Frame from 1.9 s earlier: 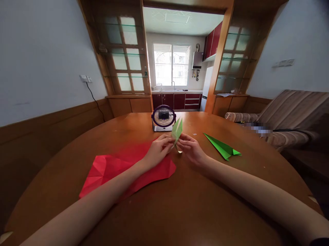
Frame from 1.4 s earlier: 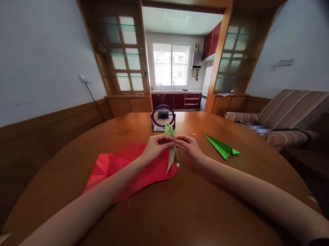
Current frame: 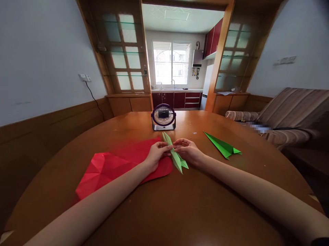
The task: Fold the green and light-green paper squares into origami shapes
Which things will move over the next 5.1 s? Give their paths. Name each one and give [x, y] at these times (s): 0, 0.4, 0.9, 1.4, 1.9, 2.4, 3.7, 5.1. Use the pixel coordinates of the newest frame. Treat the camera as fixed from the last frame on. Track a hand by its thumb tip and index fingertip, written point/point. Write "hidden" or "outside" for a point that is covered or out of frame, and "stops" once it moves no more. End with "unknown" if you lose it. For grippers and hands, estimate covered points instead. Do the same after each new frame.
light-green origami paper: [175, 155] [172, 153] [174, 146] [174, 143] [172, 144] [169, 145] [170, 148] [172, 150]
creased red paper sheet: [121, 167] [121, 167] [121, 167] [121, 167] [117, 168] hidden [113, 168] [113, 168]
right hand: [175, 152]/[177, 144] [175, 150]/[177, 143] [175, 146]/[181, 141] [173, 148]/[177, 145] [175, 145]/[177, 138] [172, 145]/[175, 144] [172, 151]/[170, 145] [178, 144]/[173, 143]

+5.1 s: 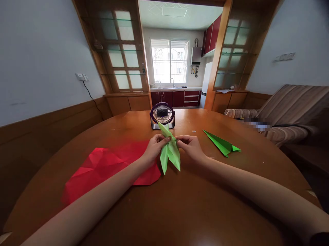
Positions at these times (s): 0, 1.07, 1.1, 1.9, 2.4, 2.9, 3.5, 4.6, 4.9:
light-green origami paper: [171, 148] [168, 139] [168, 138] [164, 146] [167, 149] [168, 149] [171, 138] [169, 139] [171, 145]
left hand: [171, 137]/[165, 139] [173, 142]/[171, 140] [172, 141]/[170, 140] [170, 141]/[163, 143] [169, 143]/[166, 148] [174, 146]/[168, 146] [172, 139]/[170, 134] [171, 134]/[167, 135] [176, 139]/[172, 139]
right hand: [177, 142]/[172, 141] [176, 145]/[176, 136] [175, 145]/[175, 136] [172, 152]/[169, 141] [173, 147]/[173, 146] [170, 155]/[175, 149] [177, 138]/[178, 138] [173, 140]/[174, 140] [171, 145]/[173, 140]

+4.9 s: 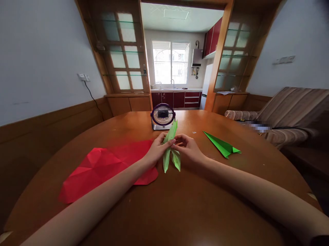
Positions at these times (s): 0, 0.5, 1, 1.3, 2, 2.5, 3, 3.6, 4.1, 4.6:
light-green origami paper: [171, 146] [172, 140] [172, 141] [172, 141] [174, 137] [180, 140] [187, 136] [184, 135] [180, 137] [177, 138]
left hand: [176, 140]/[172, 139] [167, 136]/[169, 136] [162, 137]/[164, 132] [161, 137]/[163, 136] [166, 139]/[164, 134] [177, 143]/[169, 124] [175, 151]/[177, 132] [170, 135]/[168, 136] [169, 140]/[166, 138] [171, 137]/[165, 137]
right hand: [171, 145]/[173, 141] [178, 141]/[178, 142] [182, 135]/[181, 136] [181, 133]/[181, 133] [185, 141]/[179, 140] [181, 141]/[182, 142] [180, 133]/[181, 140] [176, 139]/[177, 146] [179, 143]/[180, 140] unknown

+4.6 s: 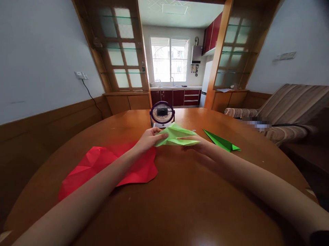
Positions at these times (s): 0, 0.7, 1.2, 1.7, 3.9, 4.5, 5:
light-green origami paper: [176, 136] [169, 131] [169, 131] [172, 133] [117, 158] [127, 168] [137, 154]
left hand: [170, 135]/[164, 135] [163, 132]/[163, 130] [168, 141]/[164, 135] [167, 138]/[162, 130] [108, 155]/[106, 157] [133, 157]/[134, 148] [137, 151]/[138, 142]

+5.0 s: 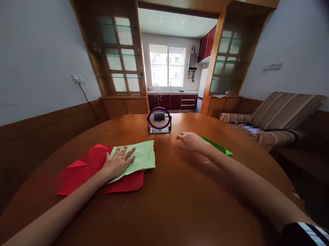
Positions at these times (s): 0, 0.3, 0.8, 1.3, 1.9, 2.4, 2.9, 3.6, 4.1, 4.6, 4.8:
light-green origami paper: [134, 160] [132, 158] [116, 162] stops
bright green origami paper: [219, 147] [215, 150] [153, 157] [145, 159] [144, 162] [144, 162] [154, 156] [152, 160] [145, 163] [121, 167] [115, 168]
left hand: [133, 157]/[134, 148] [142, 158]/[152, 154] [144, 146]/[150, 148] [146, 149]/[143, 147] [144, 149]/[144, 141] [144, 153]/[144, 148] [141, 154]/[139, 142] [139, 144]/[137, 144] [130, 137]/[129, 138] [116, 146]/[115, 143] [135, 154]/[135, 148]
right hand: [179, 148]/[178, 141] [209, 143]/[206, 141] [152, 149]/[149, 147] [155, 149]/[159, 148] [156, 154]/[154, 148] [151, 153]/[151, 148] [162, 139]/[163, 140] [164, 138]/[164, 144] [169, 134]/[165, 138] [147, 147]/[144, 143] [144, 147]/[143, 147]

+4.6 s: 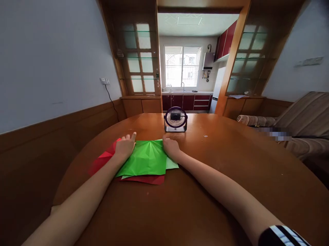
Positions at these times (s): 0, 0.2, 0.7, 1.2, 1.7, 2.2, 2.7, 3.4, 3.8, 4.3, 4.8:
light-green origami paper: [171, 163] [171, 163] [171, 163] [171, 163] [171, 163] [167, 153] [170, 140] [170, 140] [170, 140] [165, 144] [163, 138]
bright green origami paper: [145, 159] [141, 159] [141, 162] [140, 161] [143, 162] [145, 145] [144, 145] [144, 145] [148, 144] [144, 145] [144, 146]
creased red paper sheet: [104, 161] [104, 161] [104, 161] [119, 161] [125, 168] [128, 154] [118, 149] [118, 149] [118, 149] [127, 157] [123, 159]
left hand: [140, 140]/[139, 137] [156, 149]/[156, 143] [158, 150]/[156, 145] [127, 151]/[121, 145] [135, 154]/[123, 143] [130, 134]/[125, 129] [178, 157]/[177, 157] [178, 164]/[180, 163] [150, 140]/[150, 139] [127, 139]/[123, 138] unknown
right hand: [166, 143]/[163, 139] [163, 143]/[162, 143] [156, 151]/[158, 144] [156, 152]/[159, 143] [154, 168]/[155, 153] [161, 138]/[162, 140] [184, 154]/[181, 154] [187, 162]/[185, 163] [185, 163]/[185, 165] [164, 141]/[165, 140] [160, 153]/[161, 152]

